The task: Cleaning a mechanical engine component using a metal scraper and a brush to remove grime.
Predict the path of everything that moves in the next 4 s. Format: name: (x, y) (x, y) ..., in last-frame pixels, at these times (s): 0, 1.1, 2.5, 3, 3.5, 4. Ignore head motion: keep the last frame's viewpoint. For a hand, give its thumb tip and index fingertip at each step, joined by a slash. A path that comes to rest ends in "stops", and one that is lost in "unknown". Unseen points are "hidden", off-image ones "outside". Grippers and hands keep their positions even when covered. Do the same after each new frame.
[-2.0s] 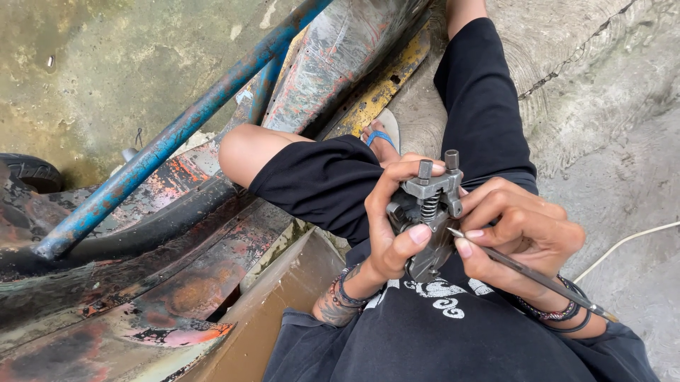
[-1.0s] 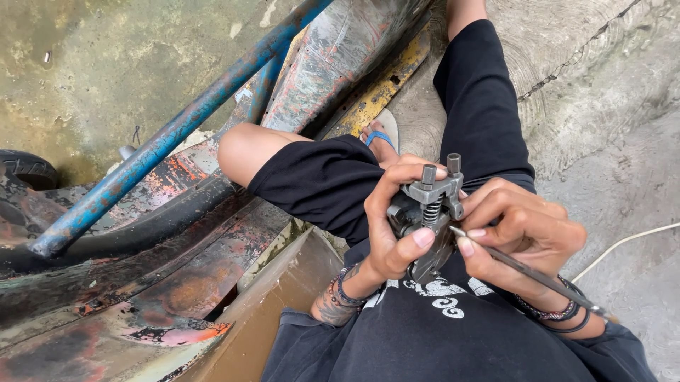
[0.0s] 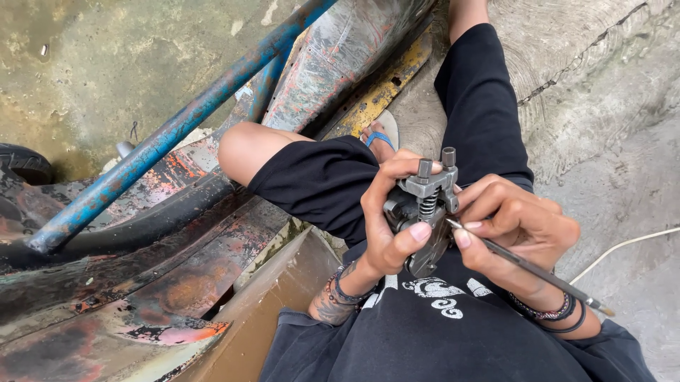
grey metal engine component with spring and round disc: (424, 214) (424, 203) (469, 203) (450, 213) (434, 207) (438, 212)
thin metal scraper rod: (530, 267) (552, 245) (562, 258) (566, 256) (542, 266) (541, 276)
left hand: (425, 231)/(435, 166) (400, 191)/(436, 140) (437, 198)/(447, 148) (417, 200)/(417, 148) (399, 186)/(426, 138) (424, 207)/(444, 150)
right hand: (457, 236)/(490, 247) (506, 225)/(521, 223) (541, 222)/(554, 221) (543, 222)/(559, 219) (484, 236)/(503, 234) (463, 255)/(488, 249)

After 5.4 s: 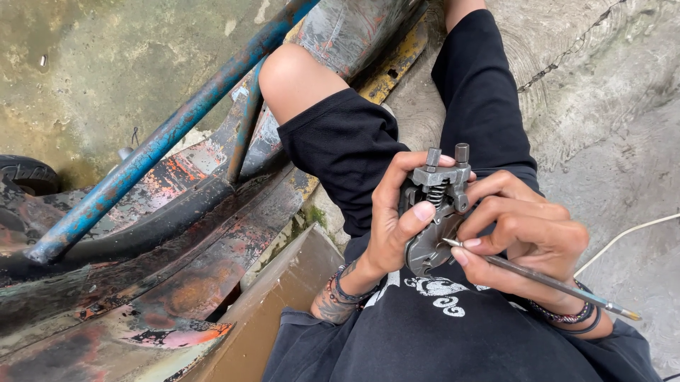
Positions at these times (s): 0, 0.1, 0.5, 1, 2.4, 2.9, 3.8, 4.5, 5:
grey metal engine component with spring and round disc: (437, 212) (437, 213) (437, 212) (439, 213) (426, 195) (425, 198) (421, 193) (425, 201) (455, 234)
thin metal scraper rod: (541, 278) (543, 280) (541, 276) (549, 279) (527, 268) (528, 276) (522, 278) (540, 246) (592, 258)
left hand: (429, 208)/(445, 160) (431, 210)/(446, 162) (429, 207)/(445, 161) (431, 211)/(447, 162) (413, 183)/(430, 137) (412, 187)/(426, 141) (405, 178)/(423, 137) (429, 223)/(384, 122) (478, 290)/(452, 178)
right hand: (455, 257)/(483, 263) (454, 259)/(484, 265) (456, 253)/(485, 259) (457, 260)/(487, 266) (446, 252)/(459, 251) (445, 253)/(471, 263) (441, 258)/(462, 265) (507, 218)/(526, 214) (567, 215)/(593, 213)

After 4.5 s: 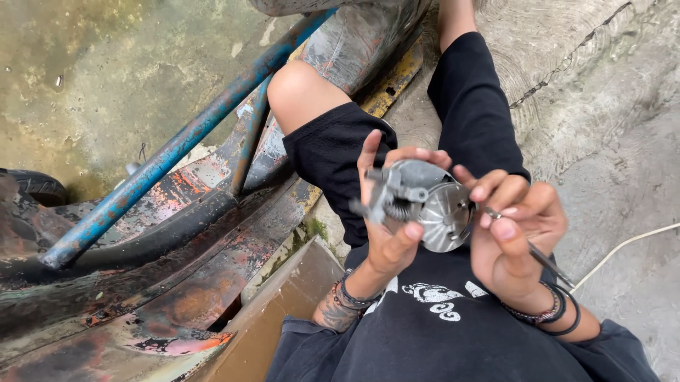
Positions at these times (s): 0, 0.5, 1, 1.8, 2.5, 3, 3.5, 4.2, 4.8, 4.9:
grey metal engine component with spring and round disc: (418, 206) (446, 237) (458, 261) (448, 241) (430, 241) (428, 242) (424, 241) stops
thin metal scraper rod: (528, 247) (574, 256) (586, 246) (571, 246) (561, 280) (561, 282) (552, 278) (543, 278) stops
left hand: (421, 227)/(377, 132) (470, 291)/(441, 184) (459, 280)/(466, 192) (429, 246)/(450, 187) (412, 258)/(436, 195) (413, 262)/(439, 195) (412, 261)/(434, 196) (412, 261)/(428, 193) stops
right hand: (496, 221)/(513, 217) (548, 216)/(573, 213) (503, 209)/(536, 206) (497, 219)/(529, 215) (472, 259)/(497, 254) (473, 261)/(502, 261) (466, 251)/(507, 261) (462, 250)/(499, 258) (462, 240)/(500, 255) (461, 248)/(500, 260)

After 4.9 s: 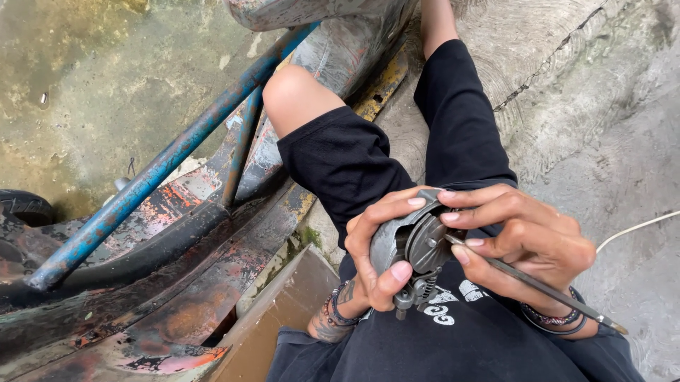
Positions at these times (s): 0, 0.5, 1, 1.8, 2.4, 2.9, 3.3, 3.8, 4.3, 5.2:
grey metal engine component with spring and round disc: (414, 248) (412, 241) (416, 242) (422, 233) (419, 239) (426, 248) (454, 248) (451, 231) (399, 239) (375, 252)
thin metal scraper rod: (537, 283) (531, 276) (527, 266) (554, 238) (527, 259) (544, 261) (554, 240) (556, 239) (532, 261) (509, 291)
left hand: (409, 269)/(421, 202) (408, 264)/(415, 196) (405, 260)/(419, 196) (403, 240)/(416, 179) (401, 251)/(428, 188) (386, 221)/(434, 179) (410, 201)/(460, 176) (481, 281)/(431, 170) (393, 269)/(402, 190) (395, 290)/(372, 204)
right hand: (456, 255)/(494, 267) (452, 243)/(491, 261) (461, 232)/(494, 250) (514, 201)/(523, 188) (470, 243)/(488, 227) (510, 249)/(505, 230) (586, 224)/(510, 206) (586, 202)/(539, 180) (475, 249)/(501, 226) (440, 276)/(456, 267)

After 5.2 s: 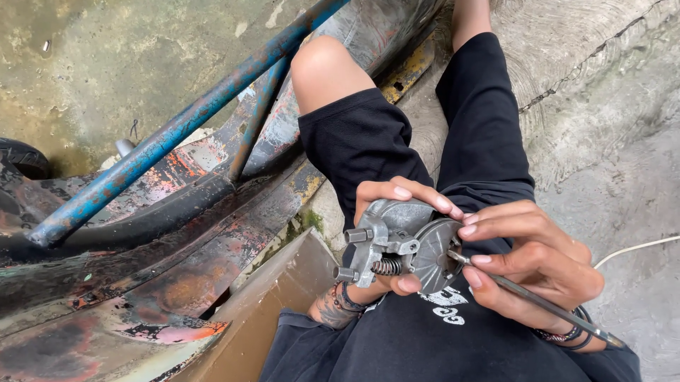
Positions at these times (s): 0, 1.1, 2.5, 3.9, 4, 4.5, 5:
grey metal engine component with spring and round disc: (404, 246) (392, 277) (393, 275) (395, 271) (396, 263) (403, 244) (403, 246)
thin metal scraper rod: (535, 298) (524, 305) (525, 301) (527, 286) (528, 282) (571, 281) (532, 291)
left hand: (422, 287)/(404, 195) (432, 325)/(385, 235) (415, 321)/(386, 230) (433, 308)/(395, 226) (426, 300)/(393, 221) (409, 285)/(393, 193) (417, 296)/(397, 198)
right hand: (462, 276)/(481, 269) (454, 285)/(483, 289) (451, 281)/(482, 288) (452, 270)/(489, 280) (451, 264)/(483, 272) (499, 259)/(528, 246) (461, 277)/(482, 268)

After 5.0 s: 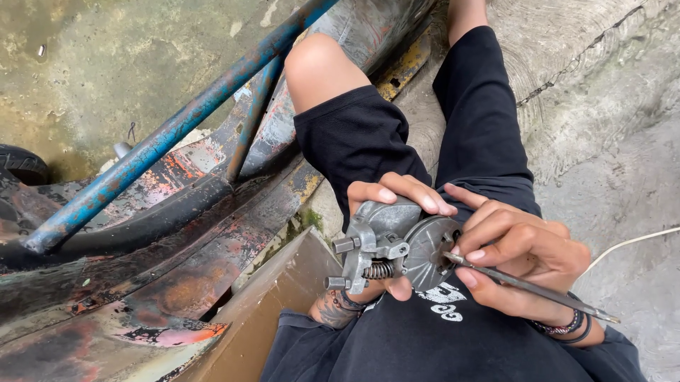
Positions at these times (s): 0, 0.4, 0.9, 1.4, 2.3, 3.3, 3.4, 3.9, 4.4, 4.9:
grey metal engine component with spring and round disc: (399, 245) (397, 252) (386, 265) (387, 247) (410, 232) (412, 236) (412, 235) (406, 233) stops
thin metal scraper rod: (531, 288) (533, 281) (526, 290) (527, 273) (536, 285) (538, 280) (539, 280) (529, 284) (526, 287) (520, 294)
left hand: (414, 295)/(392, 197) (410, 302)/(392, 199) (410, 307)/(379, 214) (403, 293)/(386, 199) (404, 251)/(435, 188) (413, 257)/(433, 191) (413, 256)/(433, 189) (405, 250)/(427, 187) stops
right hand: (459, 275)/(480, 265) (459, 267)/(474, 263) (450, 276)/(473, 279) (458, 265)/(483, 262) (458, 268)/(476, 263) (462, 257)/(494, 264) (461, 256)/(493, 263) (451, 263)/(475, 265) (452, 264)/(475, 267) (445, 267)/(472, 276)

